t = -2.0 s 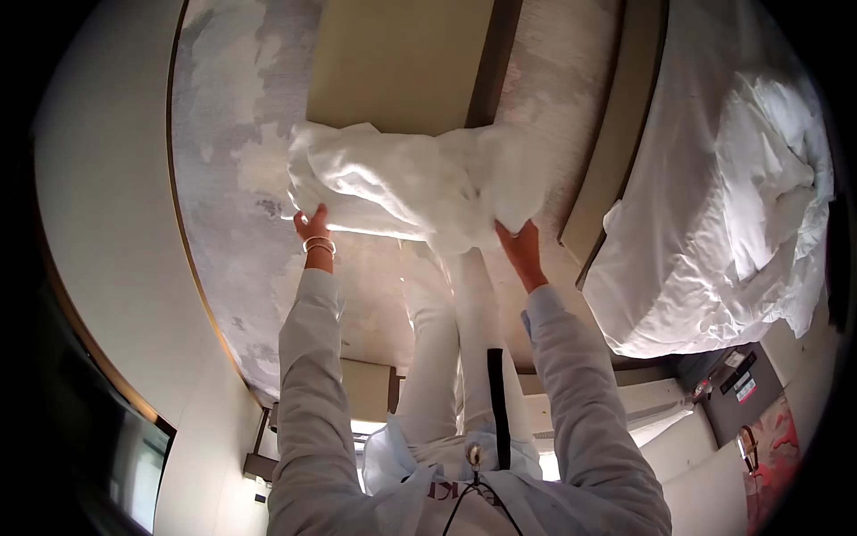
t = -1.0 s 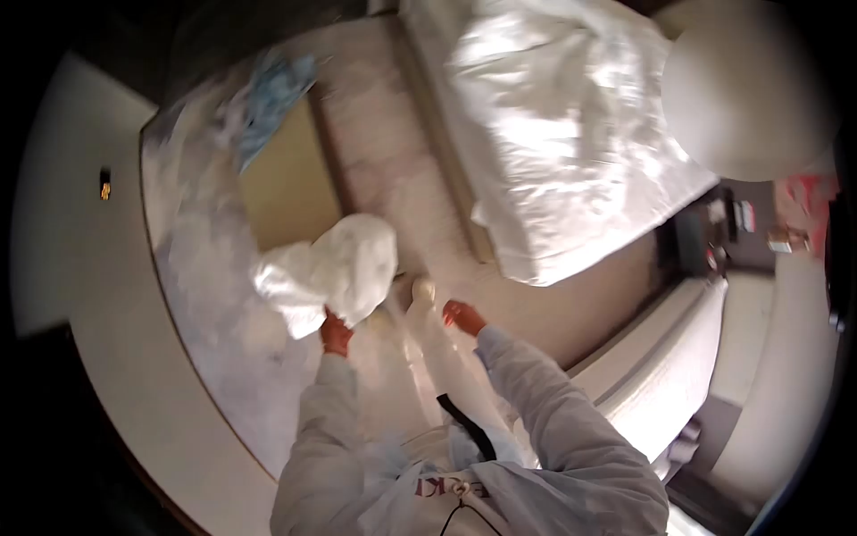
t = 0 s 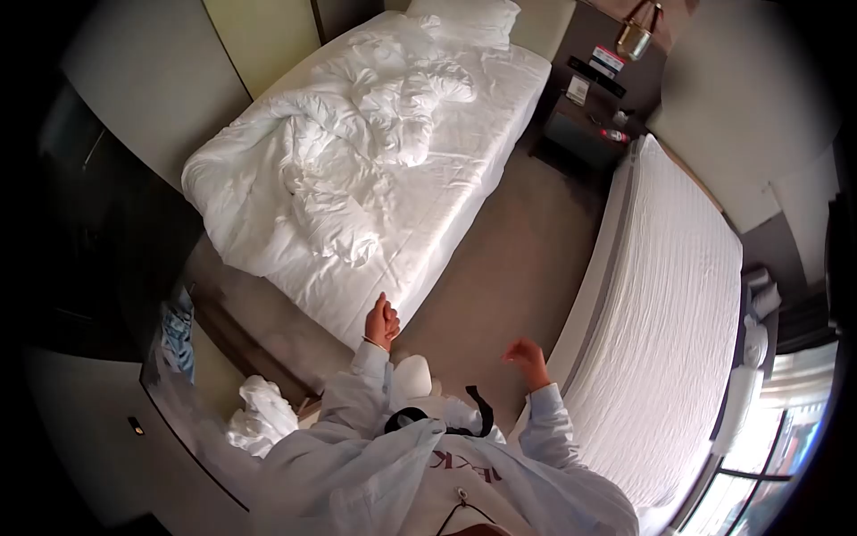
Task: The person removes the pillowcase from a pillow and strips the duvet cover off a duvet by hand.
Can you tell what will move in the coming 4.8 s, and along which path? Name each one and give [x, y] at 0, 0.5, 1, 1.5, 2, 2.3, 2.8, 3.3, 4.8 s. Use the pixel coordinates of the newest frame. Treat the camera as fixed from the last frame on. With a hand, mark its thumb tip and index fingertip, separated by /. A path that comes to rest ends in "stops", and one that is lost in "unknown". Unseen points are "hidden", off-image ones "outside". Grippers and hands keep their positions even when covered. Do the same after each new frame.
white pillow: [463, 19] [463, 19] [463, 19] [463, 19] [463, 19] [486, 23] outside [503, 27] [461, 99]
white pillowcase: [463, 19] [463, 19] [463, 19] [463, 19] [463, 19] [486, 23] outside [503, 27] [462, 106]
left hand: [382, 294]/[385, 316] [440, 144]/[443, 156] [519, 88]/[521, 92] [506, 58]/[509, 60] [503, 74]/[505, 79] [508, 87]/[508, 93] [519, 27]/[502, 27] [519, 36]/[512, 35] [460, 153]/[448, 151]
right hand: [514, 356]/[511, 349] [575, 204]/[573, 196] [610, 132]/[609, 128] [550, 46]/[548, 44] [510, 55]/[511, 57] [496, 35]/[498, 40] outside outside [480, 129]/[471, 131]

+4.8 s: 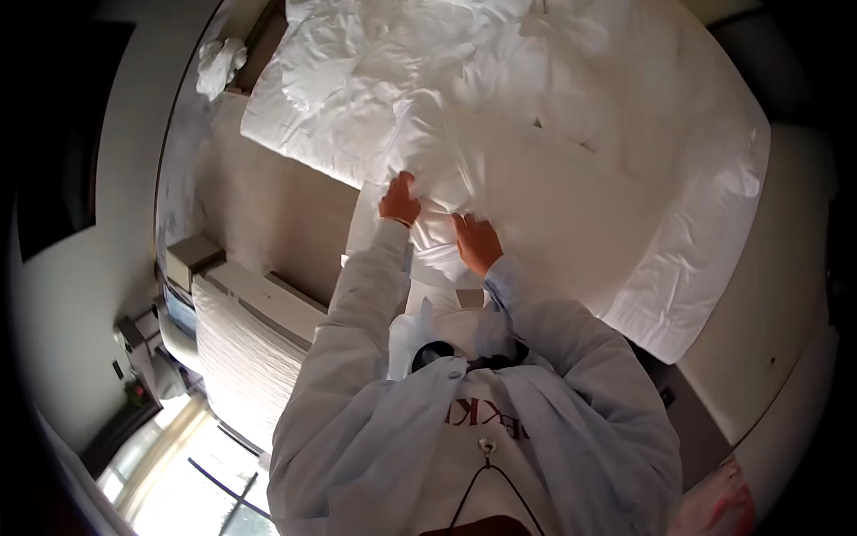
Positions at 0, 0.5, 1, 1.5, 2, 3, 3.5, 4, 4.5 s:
white pillow: [516, 201] [441, 145] [393, 138] [391, 157] [283, 156] [402, 155] [171, 133] [171, 302] [314, 262]
white pillowcase: [495, 201] [422, 147] [385, 139] [383, 156] [283, 156] [402, 155] [171, 167] [180, 329] [315, 292]
left hand: [411, 198]/[410, 179] [393, 181]/[397, 169] [397, 152]/[404, 132] [423, 162]/[422, 154] [381, 157]/[368, 150] [327, 60]/[331, 36] [420, 180]/[459, 154] [430, 231]/[463, 211] [411, 222]/[436, 218]
right hand: [461, 233]/[457, 217] [416, 157]/[433, 141] [406, 208]/[428, 190] [407, 255]/[402, 240] [427, 191]/[442, 194] [324, 220]/[345, 253] [384, 200]/[367, 166] [450, 285]/[479, 293] [598, 259]/[601, 261]

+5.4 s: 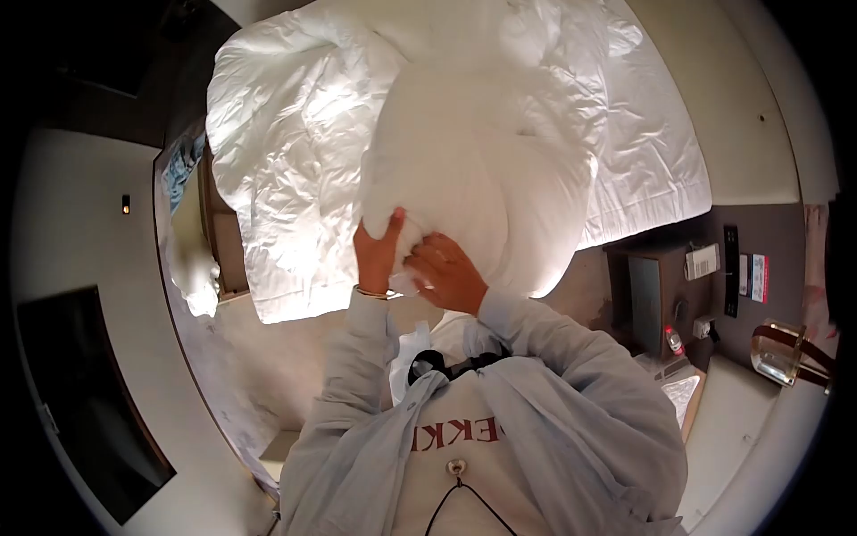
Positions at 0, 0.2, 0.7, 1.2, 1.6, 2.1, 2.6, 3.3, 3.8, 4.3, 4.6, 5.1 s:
white pillow: [475, 181] [483, 181] [488, 185] [471, 189] [475, 202] [488, 230] [507, 249] [510, 251] [525, 248] [471, 269] [448, 258] [433, 252]
white pillowcase: [489, 194] [494, 195] [498, 196] [482, 199] [486, 211] [500, 240] [533, 251] [542, 252] [551, 253] [509, 268] [472, 254] [453, 246]
left hand: [399, 214]/[389, 210] [396, 212]/[386, 207] [430, 230]/[415, 219] [411, 202]/[404, 205] [408, 193]/[398, 203] [394, 170]/[403, 182] [359, 236]/[370, 241] [439, 270]/[446, 248] [444, 243]/[447, 230] [422, 281]/[421, 289] [383, 331]/[385, 323] [339, 238]/[319, 246]
right hand: [418, 281]/[411, 267] [419, 284]/[421, 272] [506, 281]/[510, 277] [423, 309]/[422, 301] [426, 290]/[424, 272] [440, 292]/[449, 286] [489, 304]/[497, 305] [478, 287]/[488, 290] [485, 309]/[493, 308] [525, 288]/[536, 283] [460, 336]/[445, 329] [390, 231]/[388, 212]

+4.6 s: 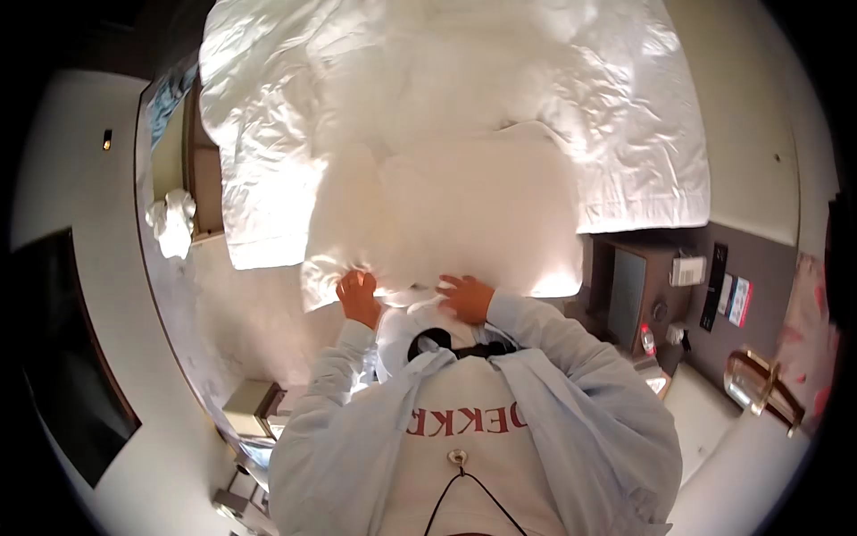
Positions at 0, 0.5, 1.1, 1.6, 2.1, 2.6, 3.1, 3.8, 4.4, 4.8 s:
white pillow: [449, 221] [442, 217] [433, 227] [452, 257] [464, 174] [459, 181] [471, 167] [495, 211] [482, 113] [471, 97]
white pillowcase: [475, 221] [467, 214] [463, 220] [512, 245] [522, 182] [514, 192] [537, 190] [571, 220] [552, 121] [532, 101]
left hand: [369, 292]/[372, 283] [331, 184]/[306, 191] [333, 215]/[329, 233] [312, 252]/[311, 259] [384, 220]/[388, 217] [384, 213]/[387, 211] [395, 212]/[387, 200] [369, 297]/[378, 254] [328, 116]/[333, 118] [418, 168]/[424, 163]
right hand: [451, 306]/[436, 297] [388, 182]/[389, 162] [409, 179]/[424, 182] [613, 164]/[613, 167] [505, 205]/[503, 207] [455, 255]/[451, 251] [489, 247]/[494, 251] [653, 244]/[654, 248] [616, 92]/[608, 74] [530, 181]/[525, 177]

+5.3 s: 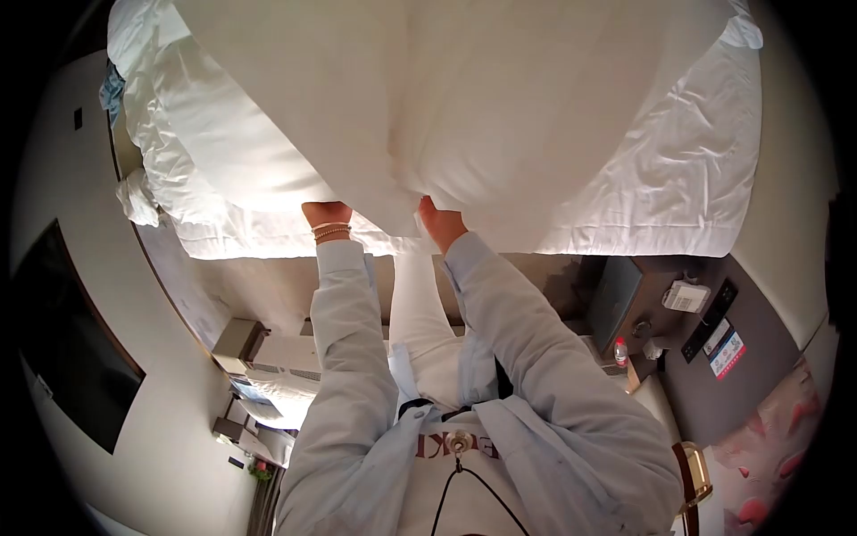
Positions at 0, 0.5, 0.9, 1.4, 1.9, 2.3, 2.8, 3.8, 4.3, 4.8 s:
white pillow: [402, 114] [401, 120] [400, 148] [382, 346] [398, 328] [319, 223] [375, 134] stops
white pillowcase: [509, 107] [521, 99] [579, 96] [604, 114] [694, 188] [797, 252] [327, 381] [144, 282] [115, 231] [96, 201]
left hand: [313, 181]/[322, 163] [332, 252]/[334, 209] [363, 337]/[357, 280] [357, 529]/[345, 508] [243, 404]/[241, 411] [223, 372]/[222, 383] [227, 357]/[224, 340] [132, 328]/[138, 326] [91, 267]/[87, 264] [61, 257]/[58, 257]
right hand: [424, 193]/[428, 188] [533, 206]/[521, 210] [639, 236]/[608, 225] [763, 173]/[742, 153] [815, 245]/[805, 222] unknown

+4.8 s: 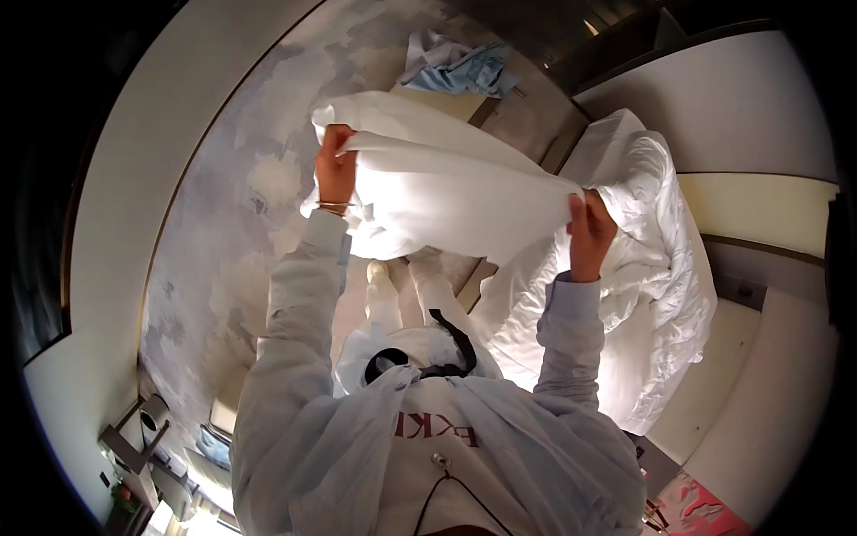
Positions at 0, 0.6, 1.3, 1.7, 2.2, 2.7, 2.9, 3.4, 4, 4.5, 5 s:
white pillow: [602, 363] [602, 363] [602, 363] [602, 363] [602, 363] [602, 363] [599, 370] [618, 404] [577, 502] outside outside
white pillowcase: [442, 188] [387, 156] [404, 149] [404, 149] [404, 149] [404, 149] [404, 149] [404, 149] hidden hidden hidden
left hand: [353, 147]/[351, 136] [392, 153]/[392, 152] [482, 199]/[481, 211] [560, 348]/[549, 352] [574, 460]/[564, 461] [587, 391]/[583, 386] [587, 364]/[586, 363] [616, 383]/[616, 384] [609, 481]/[611, 478] [538, 531]/[541, 529] [589, 504]/[592, 502]
right hand: [572, 198]/[571, 194] [470, 173]/[464, 164] [708, 466]/[715, 471] outside outside [593, 480]/[591, 475] [586, 451]/[578, 444] [612, 448]/[606, 444] outside outside [531, 527]/[530, 526]

